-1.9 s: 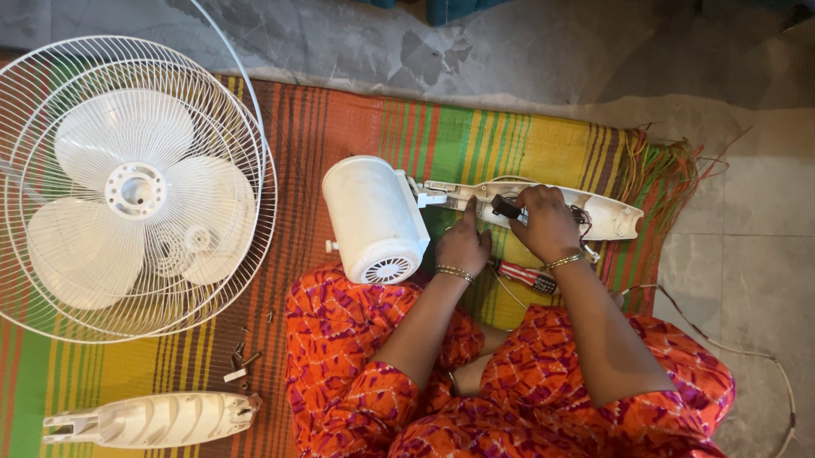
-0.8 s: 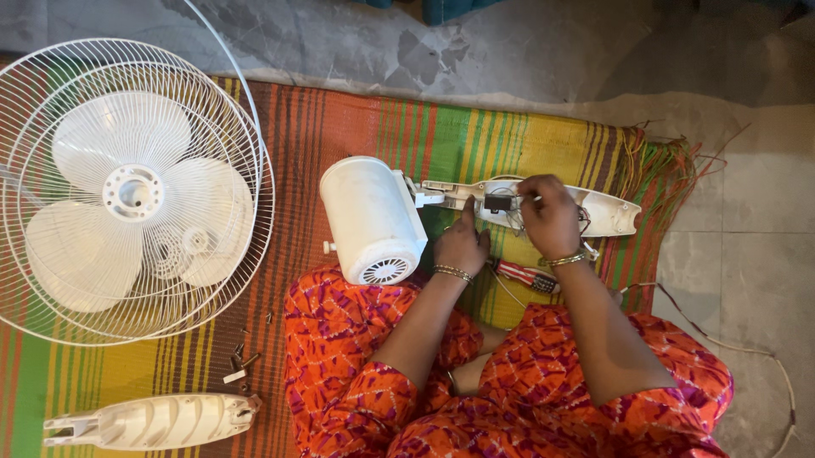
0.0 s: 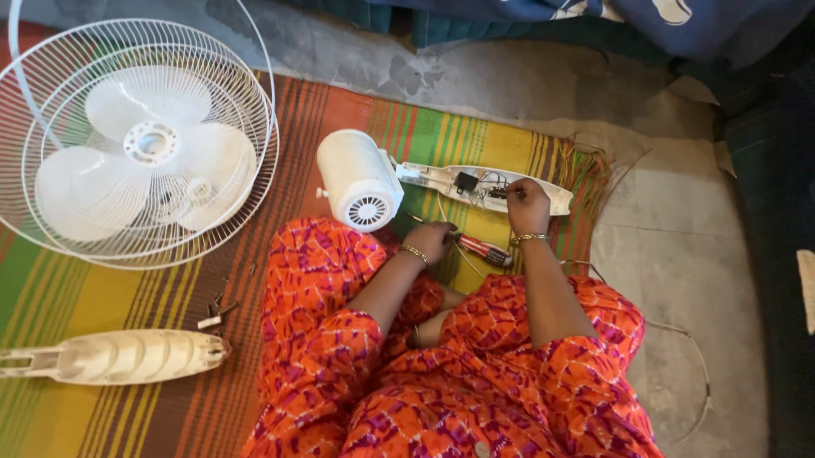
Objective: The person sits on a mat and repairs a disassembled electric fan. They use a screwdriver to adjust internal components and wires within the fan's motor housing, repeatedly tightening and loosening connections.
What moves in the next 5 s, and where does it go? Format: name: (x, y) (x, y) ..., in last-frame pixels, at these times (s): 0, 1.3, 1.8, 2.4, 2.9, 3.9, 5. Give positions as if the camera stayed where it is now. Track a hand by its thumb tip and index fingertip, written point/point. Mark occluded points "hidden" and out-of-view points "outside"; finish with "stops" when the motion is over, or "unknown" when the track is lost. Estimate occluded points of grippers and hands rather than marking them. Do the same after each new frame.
screwdriver with stars-and-stripes handle: (474, 246) (474, 246) (474, 246) (474, 246) (474, 246) (474, 246) (479, 199)
left hand: (451, 241)/(454, 228) (447, 235)/(452, 213) (471, 183)/(483, 176) (460, 200)/(466, 196) (456, 198)/(463, 185) (434, 242)/(443, 228) (439, 222)/(441, 200)
right hand: (512, 191)/(511, 190) (500, 195)/(505, 192) (504, 183)/(507, 182) (485, 168)/(488, 163) (502, 168)/(502, 163) (489, 253)/(501, 239) (495, 199)/(502, 191)

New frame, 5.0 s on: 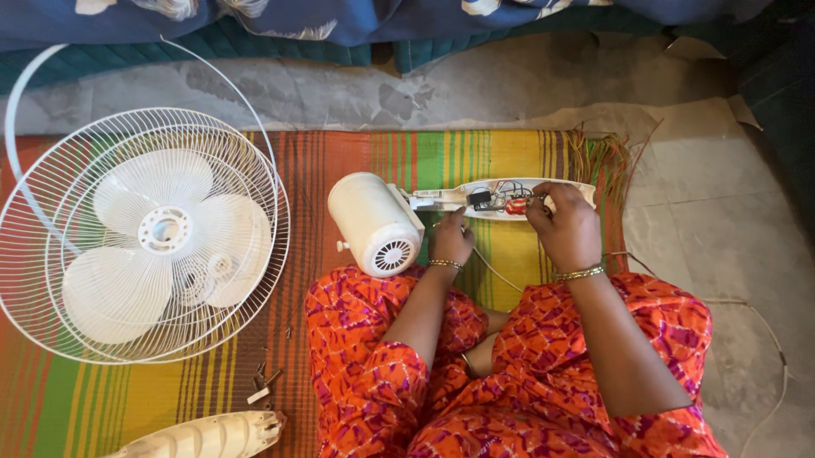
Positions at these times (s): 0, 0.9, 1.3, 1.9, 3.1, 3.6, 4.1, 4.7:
screwdriver with stars-and-stripes handle: (517, 206) (515, 204) (504, 209) (505, 215) (500, 212) (503, 215) hidden hidden
left hand: (468, 231)/(465, 208) (471, 231)/(462, 204) (471, 232)/(461, 204) (469, 234)/(464, 203) (487, 219)/(492, 199) (464, 225)/(473, 195) (493, 214)/(496, 205) (474, 215)/(481, 207)
right hand: (534, 202)/(539, 193) (523, 196)/(538, 188) (494, 218)/(518, 208) (499, 233)/(511, 193) (493, 215)/(515, 202) (523, 245)/(509, 238) (501, 204)/(534, 201) (512, 228)/(503, 224)

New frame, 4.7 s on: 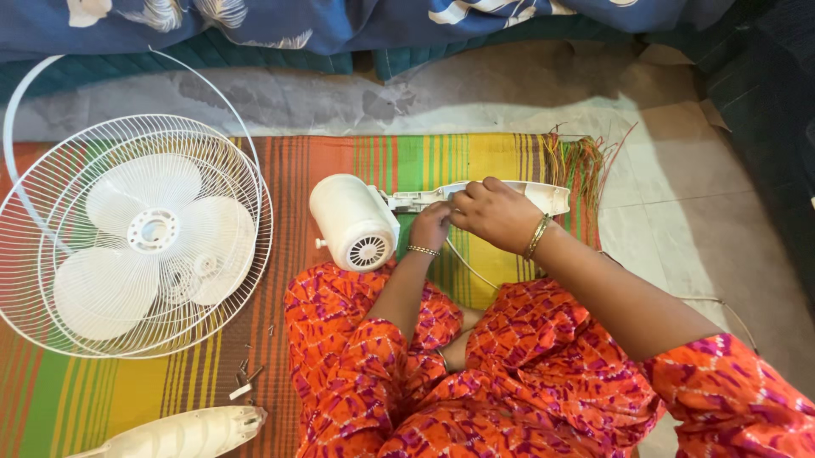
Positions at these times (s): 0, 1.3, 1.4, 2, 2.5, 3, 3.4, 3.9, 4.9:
screwdriver with stars-and-stripes handle: hidden (486, 202) (485, 201) (481, 193) (470, 189) hidden hidden hidden (471, 182)
left hand: (448, 216)/(454, 208) (453, 223)/(446, 198) (464, 214)/(452, 188) (463, 207)/(462, 205) (463, 202)/(462, 197) (462, 203)/(460, 199) (463, 203)/(459, 199) (453, 213)/(451, 215) (456, 204)/(453, 200)
right hand: (471, 223)/(463, 220) (488, 192)/(483, 197) (480, 186)/(481, 196) (463, 179)/(468, 184) (472, 163)/(471, 171) (461, 163)/(462, 174) (453, 170)/(460, 187) (443, 190)/(455, 206) (446, 176)/(459, 171)

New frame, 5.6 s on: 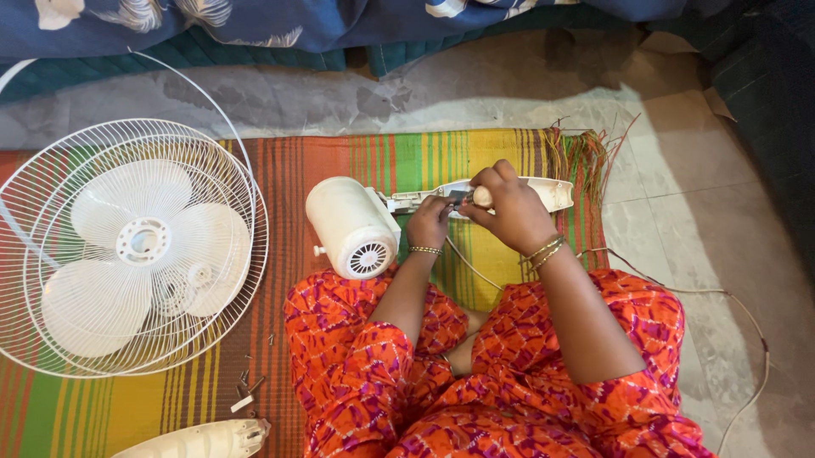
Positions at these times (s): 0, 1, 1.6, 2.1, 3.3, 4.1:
screwdriver with stars-and-stripes handle: (476, 197) (465, 206) hidden hidden (497, 195) (497, 189)
left hand: (450, 207)/(451, 200) (451, 210)/(450, 200) (457, 212)/(459, 201) (455, 208)/(456, 194) (476, 203)/(475, 192) (492, 196)/(486, 177)
right hand: (462, 211)/(477, 190) (494, 214)/(473, 216) (450, 198)/(470, 164) (480, 214)/(458, 206) (484, 207)/(514, 169) (503, 205)/(505, 164)

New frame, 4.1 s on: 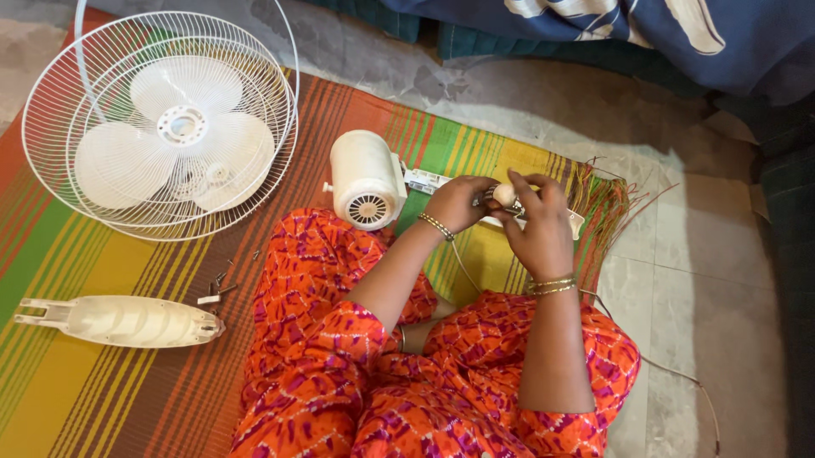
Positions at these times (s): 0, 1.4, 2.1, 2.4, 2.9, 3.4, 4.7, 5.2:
screwdriver with stars-and-stripes handle: (498, 195) (504, 195) (585, 215) (569, 230) (540, 231) (516, 243) (481, 257) (481, 257)
left hand: (495, 207)/(496, 188) (492, 214)/(485, 191) (458, 209)/(458, 200) (472, 202)/(471, 201) (472, 201)/(466, 201) (475, 202)/(463, 197) (473, 200)/(469, 194) (476, 203)/(469, 202)
right hand: (499, 213)/(514, 173) (497, 201)/(519, 177) (623, 204)/(644, 186) (586, 212)/(595, 196) (564, 217)/(564, 211) (539, 222)/(533, 223) (495, 232)/(502, 231) (496, 222)/(502, 218)

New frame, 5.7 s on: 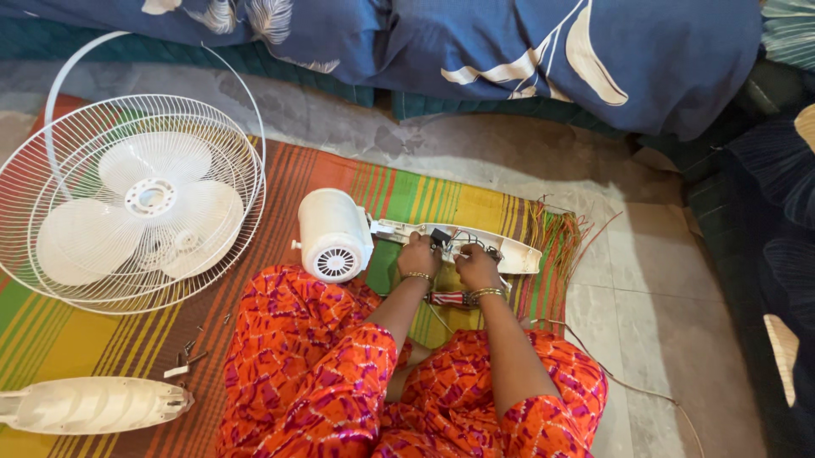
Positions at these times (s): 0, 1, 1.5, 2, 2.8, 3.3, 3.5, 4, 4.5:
small black box capacitor: (441, 237) (440, 236) (436, 237) (436, 237) (436, 237) (435, 242) (426, 242) (410, 246) (388, 237)
bundle of thin fan wires: (474, 243) (466, 246) (462, 245) (453, 246) (455, 241) (454, 241) (450, 240) stops
left hand: (438, 249)/(429, 244) (440, 248)/(430, 248) (405, 264)/(403, 260) (394, 275)/(398, 273) (415, 275)/(415, 261) (430, 249)/(431, 229) (426, 249)/(426, 235) (417, 251)/(410, 235) (397, 242)/(388, 228)
right hand: (456, 256)/(460, 250) (461, 254)/(459, 251) (462, 254)/(461, 251) (445, 256)/(459, 244) (453, 238)/(458, 236) (452, 241)/(455, 238) (458, 236)/(459, 233) (455, 232)/(456, 231) (457, 246)/(457, 244)

